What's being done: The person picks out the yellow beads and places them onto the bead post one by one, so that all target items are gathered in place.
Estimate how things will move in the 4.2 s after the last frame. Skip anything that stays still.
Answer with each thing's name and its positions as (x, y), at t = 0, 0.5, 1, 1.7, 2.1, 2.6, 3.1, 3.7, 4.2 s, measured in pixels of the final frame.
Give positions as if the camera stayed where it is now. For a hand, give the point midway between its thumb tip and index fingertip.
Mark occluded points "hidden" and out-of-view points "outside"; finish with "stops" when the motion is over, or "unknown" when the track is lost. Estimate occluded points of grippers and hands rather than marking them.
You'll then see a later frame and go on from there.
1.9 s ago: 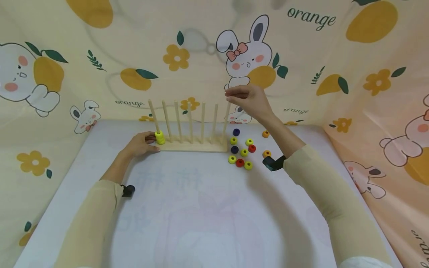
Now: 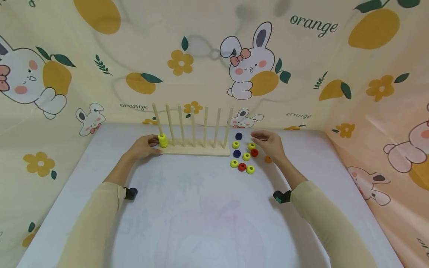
yellow bead: (251, 146) (251, 146) (249, 147) (249, 143) (250, 138) (251, 128) (249, 118) (241, 104) (229, 97)
right hand: (255, 136) (257, 142) (252, 145) (252, 143) (253, 138) (253, 128) (252, 117) (244, 104) (232, 98)

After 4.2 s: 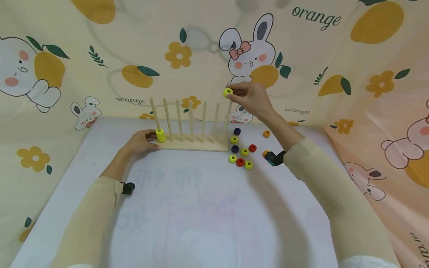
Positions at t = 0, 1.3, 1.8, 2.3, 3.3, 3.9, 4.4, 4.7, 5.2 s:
yellow bead: (228, 92) (178, 89) (163, 90) (152, 92) (159, 129) stops
right hand: (231, 93) (181, 90) (166, 91) (156, 94) (156, 95) (171, 93) (193, 93) (209, 92) (232, 94)

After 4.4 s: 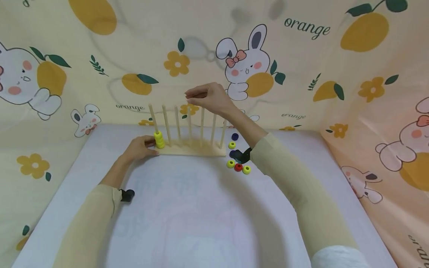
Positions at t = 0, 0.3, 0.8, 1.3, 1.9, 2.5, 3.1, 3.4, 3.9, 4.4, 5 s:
yellow bead: (247, 170) (247, 170) (247, 170) (247, 170) (247, 170) (247, 170) (247, 170) (247, 170) (247, 168) (248, 167) (251, 160)
right hand: (191, 99) (206, 98) (229, 100) (243, 107) (254, 125) (257, 147) (255, 163) (252, 166) (250, 168) (251, 168) (255, 160)

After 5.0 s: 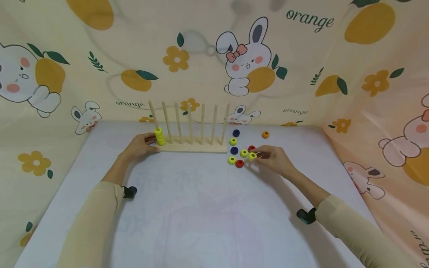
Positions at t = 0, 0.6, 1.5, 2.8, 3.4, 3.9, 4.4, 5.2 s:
yellow bead: (252, 156) (251, 141) (243, 117) (202, 98) (178, 95) (164, 95) (152, 96) (148, 98)
right hand: (256, 156) (254, 142) (246, 117) (205, 99) (181, 96) (169, 95) (157, 96) (153, 98)

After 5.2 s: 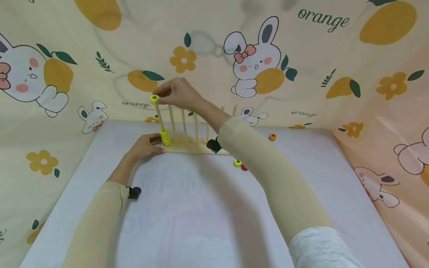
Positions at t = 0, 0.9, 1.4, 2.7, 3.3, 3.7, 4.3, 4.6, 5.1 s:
yellow bead: (154, 98) (163, 128) stops
right hand: (159, 99) (175, 98) (199, 96) (244, 114) (251, 136) (255, 146) (255, 154) (254, 158) (252, 158)

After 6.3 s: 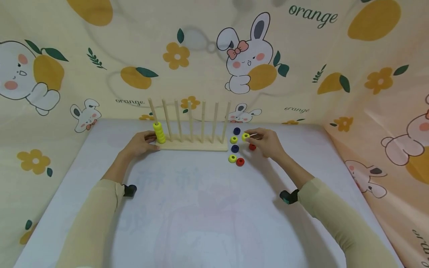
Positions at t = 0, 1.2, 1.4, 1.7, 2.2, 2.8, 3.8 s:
yellow bead: (246, 136) (238, 99) (235, 96) (226, 91) (204, 88) (179, 87) (153, 94)
right hand: (250, 137) (241, 99) (239, 95) (229, 91) (208, 87) (183, 87) (157, 95)

